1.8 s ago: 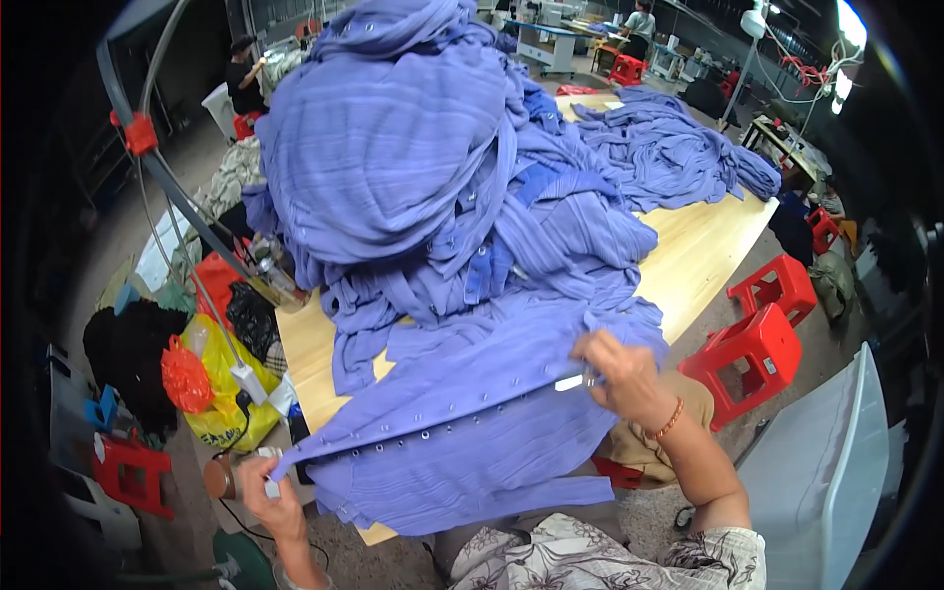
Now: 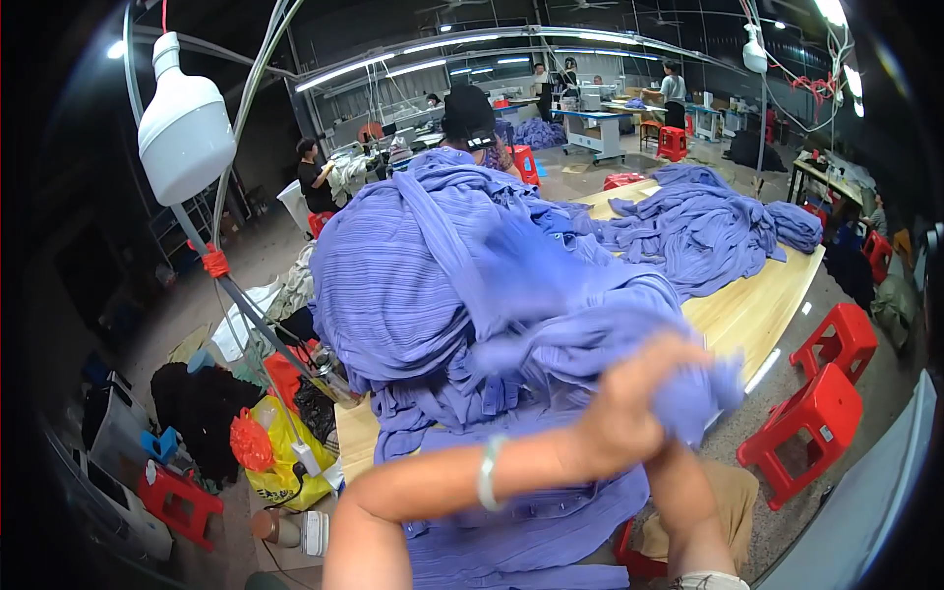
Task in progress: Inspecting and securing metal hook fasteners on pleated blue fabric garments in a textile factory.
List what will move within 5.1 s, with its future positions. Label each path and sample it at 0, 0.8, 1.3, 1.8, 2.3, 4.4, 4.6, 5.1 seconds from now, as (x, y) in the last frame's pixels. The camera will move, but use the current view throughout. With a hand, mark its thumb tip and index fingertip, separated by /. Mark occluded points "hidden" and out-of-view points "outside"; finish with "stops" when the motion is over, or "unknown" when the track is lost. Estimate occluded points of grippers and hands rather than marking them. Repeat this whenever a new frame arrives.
metal thread snips: hidden hidden hidden hidden (708, 347) (898, 183) (877, 250) (777, 388)
pleated blue garment with metal fasteners: (590, 324) (538, 443) (540, 442) (547, 435) (586, 426) (784, 387) (764, 415) (738, 466)
left hand: (669, 400)/(700, 353) (395, 415)/(406, 404) (423, 436)/(427, 413) (421, 431)/(425, 404) (465, 422)/(474, 406) (721, 443)/(731, 436) (700, 409)/(712, 414) (760, 393)/(769, 412)
right hand: (604, 354)/(617, 314) (646, 442)/(662, 429) (603, 447)/(612, 425) (621, 394)/(619, 401) (683, 353)/(680, 362) (884, 171)/(868, 171) (856, 245)/(853, 255) (751, 436)/(757, 399)

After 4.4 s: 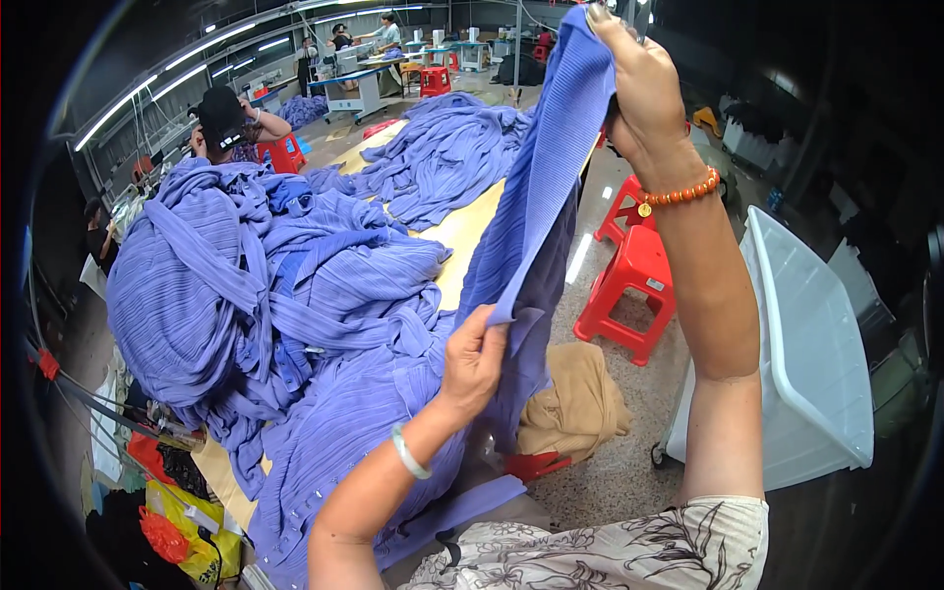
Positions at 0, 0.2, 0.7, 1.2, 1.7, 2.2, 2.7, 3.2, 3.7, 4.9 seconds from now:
metal thread snips: (617, 21) (618, 96) (530, 249) (579, 198) (558, 301) (473, 369) (403, 422) (470, 405) (433, 365) hidden
pleated blue garment with metal fasteners: (528, 243) (532, 279) (526, 335) (552, 311) (501, 282) (370, 250) (330, 414) (323, 454) (323, 463) (323, 463)
left hand: (502, 322)/(511, 312) (455, 298)/(476, 298) (511, 259)/(537, 275) (588, 323)/(529, 228) (527, 197)/(524, 198) (181, 160)/(223, 137) (211, 530)/(203, 511) (230, 570)/(213, 551) (322, 550)/(289, 528) outside/(306, 577)
right hand: (593, 15)/(570, 21) (587, 98)/(590, 109) (518, 301)/(517, 267) (538, 215)/(539, 238) (533, 330)/(518, 283) (504, 272)/(509, 252) (419, 406)/(394, 401) (462, 408)/(439, 406) (423, 377)/(431, 379) (435, 371)/(452, 374)

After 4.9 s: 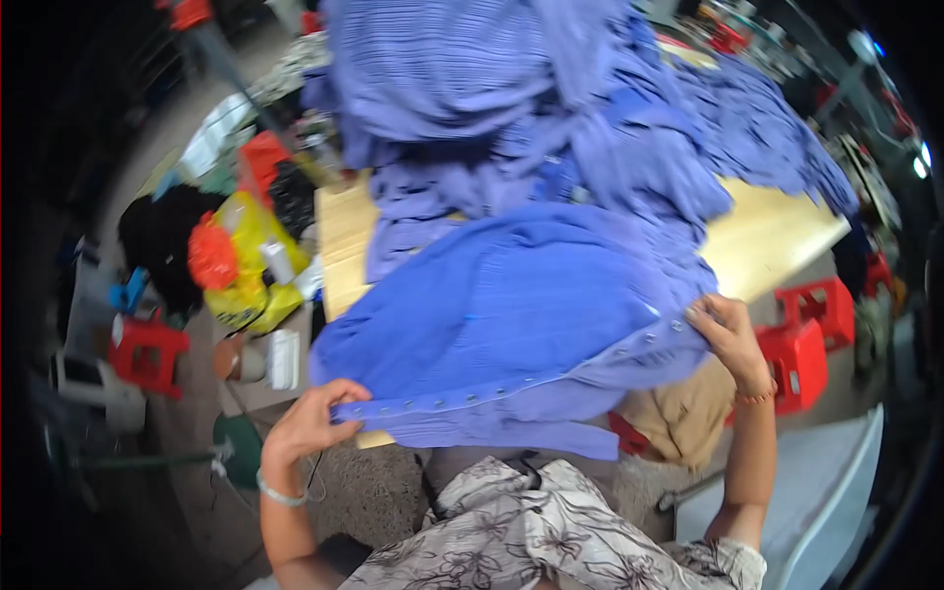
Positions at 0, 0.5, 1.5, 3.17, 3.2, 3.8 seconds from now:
metal thread snips: hidden (697, 280) (702, 235) (709, 279) (709, 291) (703, 309)
pleated blue garment with metal fasteners: (509, 310) (491, 292) (482, 296) (488, 307) (489, 315) (507, 332)
left hand: (357, 428)/(363, 401) (338, 372)/(342, 378) (321, 327)/(319, 323) (375, 389)/(374, 380) (374, 395)/(374, 387) (345, 406)/(346, 388)
right hand: (686, 316)/(694, 330) (687, 275)/(689, 273) (696, 239)/(686, 216) (724, 271)/(717, 262) (718, 283)/(710, 274) (708, 306)/(696, 291)

